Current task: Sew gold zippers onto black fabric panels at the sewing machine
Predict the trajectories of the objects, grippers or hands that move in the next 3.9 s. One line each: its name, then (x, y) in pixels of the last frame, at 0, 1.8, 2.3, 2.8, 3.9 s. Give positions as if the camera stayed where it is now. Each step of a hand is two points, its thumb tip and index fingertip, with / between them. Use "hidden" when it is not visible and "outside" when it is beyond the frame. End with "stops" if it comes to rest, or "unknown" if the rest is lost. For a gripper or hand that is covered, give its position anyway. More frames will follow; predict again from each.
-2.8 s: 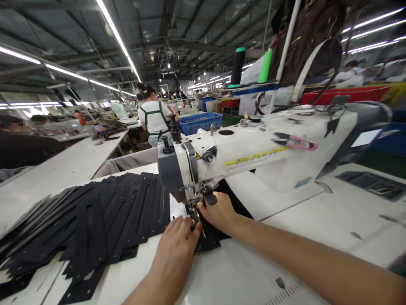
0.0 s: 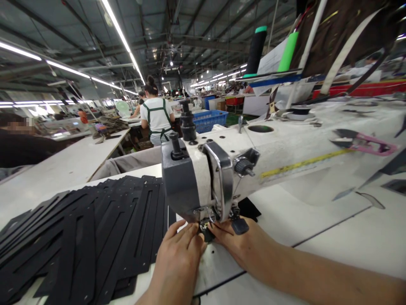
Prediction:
black fabric panel with gold zipper and trim: (238, 210) (262, 245) (260, 251) (273, 277) (254, 278)
left hand: (204, 240)/(205, 240) (173, 248)/(190, 248) outside (220, 273)/(225, 265) (200, 240)/(206, 238)
right hand: (215, 231)/(203, 235) (227, 270)/(224, 266) unknown

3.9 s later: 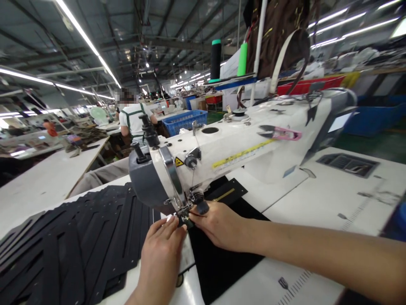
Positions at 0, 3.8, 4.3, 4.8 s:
right hand: (200, 224)/(192, 223) outside unknown

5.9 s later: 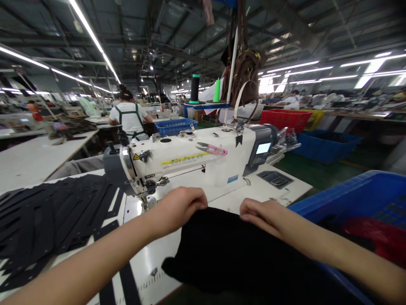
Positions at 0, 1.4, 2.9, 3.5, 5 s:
black fabric panel with gold zipper: (235, 254) (198, 229) (197, 235) (196, 234) (192, 240)
black slotted trim strip: (116, 267) (116, 267) (116, 267) (116, 267) (114, 290)
left hand: (202, 208)/(206, 212) (186, 265)/(177, 217) (183, 263)/(173, 209) (176, 271)/(177, 253) outside/(119, 269)
right hand: (244, 215)/(247, 223) (200, 189)/(202, 193) (179, 219)/(172, 204) (180, 220)/(175, 209) (170, 231)/(171, 208)

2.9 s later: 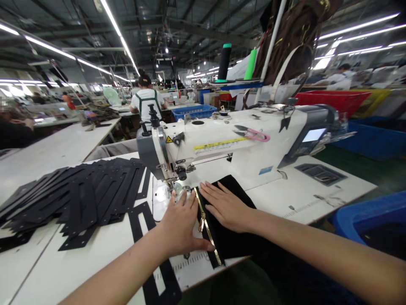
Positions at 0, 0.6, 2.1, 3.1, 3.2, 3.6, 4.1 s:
black fabric panel with gold zipper: (228, 225) (228, 223) (223, 229) (215, 236) (213, 235) (214, 219) (214, 218)
black slotted trim strip: (151, 250) (151, 250) (151, 265) (186, 242) (185, 241) (189, 228) (195, 223)
left hand: (215, 250)/(201, 196) (210, 257)/(210, 240) (133, 280)/(153, 246) (172, 230)/(183, 221) (173, 230)/(182, 222) (169, 232)/(180, 218) unknown
right hand: (207, 206)/(198, 190) (208, 207)/(201, 196) (200, 217)/(198, 195) (195, 234)/(181, 210) (195, 233)/(181, 210) (191, 232)/(182, 207) (192, 228)/(188, 203)

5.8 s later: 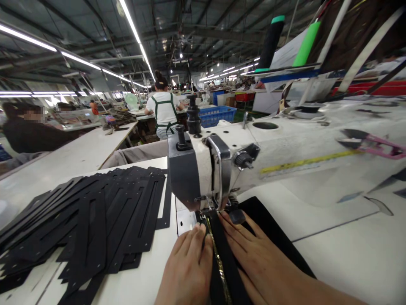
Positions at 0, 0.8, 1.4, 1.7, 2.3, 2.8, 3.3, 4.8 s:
black fabric panel with gold zipper: (257, 246) (262, 259) (262, 250) (269, 261) (268, 258) (255, 235) (254, 224) (254, 242)
black slotted trim strip: (219, 261) (224, 277) (223, 271) (227, 280) (225, 266) (217, 244) (213, 235) (216, 248)
left hand: (206, 254)/(213, 239) (205, 249)/(215, 237) (194, 247)/(212, 233) (198, 258)/(213, 244) (207, 266)/(219, 257) (202, 244)/(214, 237) (199, 254)/(213, 234) (207, 286)/(222, 263)
right hand: (235, 264)/(208, 229) (235, 262)/(211, 230) outside/(225, 298) outside outside (236, 290)/(217, 286) (222, 253)/(218, 243) (243, 299)/(216, 282)

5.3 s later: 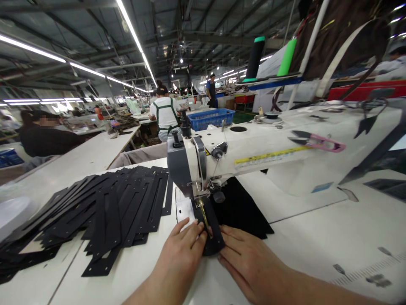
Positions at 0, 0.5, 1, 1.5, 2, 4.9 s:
black fabric panel with gold zipper: (236, 212) (230, 201) (230, 196) (228, 194) (228, 194) (246, 244)
black slotted trim strip: (206, 216) (204, 209) (202, 208) (201, 206) (199, 208) (223, 206)
left hand: (203, 242)/(209, 237) (199, 222)/(205, 218) (194, 222)/(202, 217) (196, 218)/(203, 214) (195, 215)/(200, 216) (196, 223)/(200, 219)
right hand: (222, 257)/(206, 250) (214, 235)/(205, 234) (213, 229)/(204, 225) (212, 226)/(203, 218) (206, 210)/(200, 212) (228, 191)/(231, 194)

